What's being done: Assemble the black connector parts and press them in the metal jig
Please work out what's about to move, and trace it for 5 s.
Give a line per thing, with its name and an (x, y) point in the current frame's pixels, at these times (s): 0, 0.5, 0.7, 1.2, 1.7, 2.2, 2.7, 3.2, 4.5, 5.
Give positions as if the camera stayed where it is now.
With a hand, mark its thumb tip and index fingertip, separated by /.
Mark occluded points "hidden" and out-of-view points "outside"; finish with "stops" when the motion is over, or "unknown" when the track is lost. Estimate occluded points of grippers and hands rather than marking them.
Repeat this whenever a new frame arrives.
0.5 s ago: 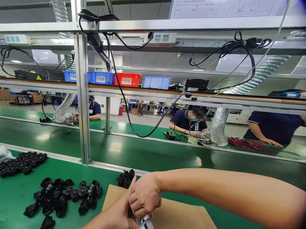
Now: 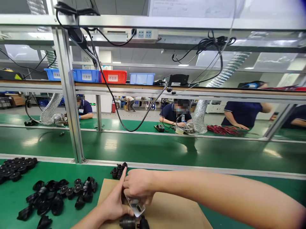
slotted metal jig base: (136, 207) (131, 198) (135, 196) (135, 197) (139, 191) (139, 192) (139, 191) (136, 193) stops
square metal press block: (133, 201) (134, 190) (145, 182) (157, 190) stops
black connector: hidden hidden (134, 194) (129, 196) (129, 210) (125, 209) (131, 218) stops
black connector: hidden hidden hidden hidden hidden (124, 168) (132, 167) (134, 174) (135, 181) (135, 182)
left hand: (134, 216)/(123, 168) (134, 202)/(125, 169) (132, 201)/(134, 184) (122, 190)/(127, 182) (128, 217)/(134, 203) (127, 191)/(131, 185) (132, 211)/(132, 184) (131, 201)/(131, 184) (132, 190)/(129, 181) (131, 190)/(129, 181)
right hand: (141, 205)/(133, 196) (138, 201)/(134, 188) (148, 196)/(145, 184) (141, 205)/(137, 187) (143, 202)/(142, 193) (127, 168)/(124, 165) (134, 162)/(135, 165) (138, 168)/(137, 169) (137, 187)/(133, 184) (138, 188)/(132, 177)

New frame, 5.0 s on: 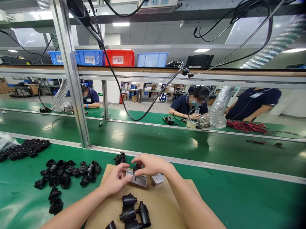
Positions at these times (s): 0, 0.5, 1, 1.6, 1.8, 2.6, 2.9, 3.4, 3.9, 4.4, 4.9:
square metal press block: (157, 179) (150, 164) (139, 172) (138, 174) (138, 173) (137, 176) (138, 176) (137, 173) (138, 176) (138, 179) (136, 178)
left hand: (132, 176)/(131, 167) (130, 178)/(131, 166) (130, 181)/(134, 166) (131, 183)/(132, 163) (132, 183)/(131, 162) (133, 186)/(129, 159) (134, 186)/(129, 159) (132, 185)/(130, 160) (132, 188)/(131, 158) (135, 189)/(131, 159) (135, 189)/(132, 163)
right hand: (139, 175)/(134, 164) (155, 174)/(147, 163) (148, 175)/(136, 169) (145, 177)/(136, 174) (142, 182)/(140, 176) (137, 190)/(133, 170) (138, 191)/(133, 169) (133, 184)/(140, 176) unknown

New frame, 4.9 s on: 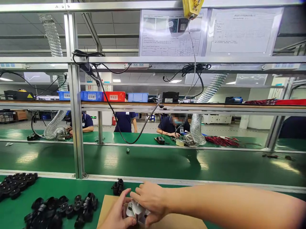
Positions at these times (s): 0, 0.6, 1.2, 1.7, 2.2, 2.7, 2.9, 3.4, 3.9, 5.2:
square metal press block: (138, 207) (137, 208) (136, 211) (136, 212) (135, 210) (136, 209) (135, 209) (136, 202) (168, 217) (168, 217)
black connector: hidden hidden hidden hidden hidden hidden hidden hidden (131, 200) (112, 197)
left hand: (137, 225)/(132, 191) (138, 227)/(135, 203) outside/(131, 187) outside/(133, 188) outside/(127, 183) (141, 228)/(128, 184) (141, 225)/(129, 184) (135, 220)/(129, 187) (130, 209)/(133, 193) (114, 201)/(115, 192)
right hand: (141, 219)/(136, 201) (143, 219)/(139, 204) (141, 209)/(139, 216) (142, 216)/(138, 212) outside/(137, 206) (140, 221)/(136, 207) (140, 223)/(137, 208) (140, 215)/(138, 199) (144, 197)/(139, 184) (124, 187)/(123, 186)

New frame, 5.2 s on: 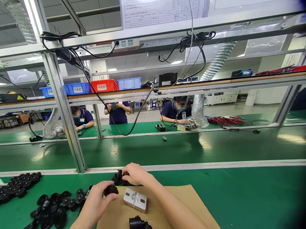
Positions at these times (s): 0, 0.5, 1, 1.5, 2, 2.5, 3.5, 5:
black connector: (111, 190) (112, 187) (114, 218) outside stops
black connector: (125, 179) (125, 179) (131, 171) (136, 175) (134, 185) (133, 187) stops
left hand: (114, 193)/(115, 184) (112, 193)/(116, 186) (117, 228)/(119, 214) (129, 211)/(129, 186) (127, 201)/(126, 184) (128, 200)/(126, 185) (128, 199)/(127, 187) (129, 200)/(127, 188)
right hand: (124, 178)/(123, 178) (124, 179)/(123, 178) (133, 168)/(131, 169) (139, 171)/(135, 172) (137, 180)/(131, 181) (136, 182)/(130, 184) (133, 195)/(129, 187) (136, 192)/(132, 186)

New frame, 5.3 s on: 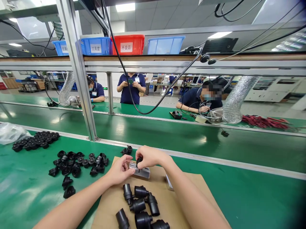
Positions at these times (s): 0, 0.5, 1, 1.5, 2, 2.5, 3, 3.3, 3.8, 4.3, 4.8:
square metal press block: (170, 182) (170, 182) (169, 180) (142, 164) (140, 166) (139, 166) (138, 166) (137, 166) (136, 163) (137, 165) (139, 167)
black connector: (140, 162) (140, 163) (139, 169) stops
left hand: (135, 170)/(134, 160) (135, 170)/(134, 161) (134, 176)/(135, 162) (134, 176)/(135, 162) (133, 177)/(133, 156) (134, 175)/(129, 149) (133, 168)/(124, 143) (133, 169)/(124, 142) (137, 172)/(131, 143) (134, 172)/(131, 146) (134, 173)/(133, 148)
right hand: (141, 167)/(139, 164) (140, 167)/(138, 158) (175, 191)/(166, 178) (148, 173)/(139, 162) (145, 176)/(135, 163) (137, 178)/(129, 158) unknown

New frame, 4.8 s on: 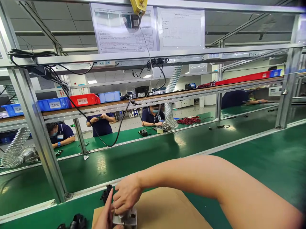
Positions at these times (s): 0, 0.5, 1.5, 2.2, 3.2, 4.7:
square metal press block: (124, 212) (124, 213) (122, 215) (135, 208) (153, 221) (153, 221)
black connector: (125, 217) (125, 217) (125, 217) (125, 217) outside outside
black connector: hidden hidden hidden hidden (111, 193) (122, 204)
left hand: (121, 226)/(115, 190) (122, 227)/(113, 191) outside/(124, 207) (128, 228)/(122, 204) outside (116, 214)/(114, 206)

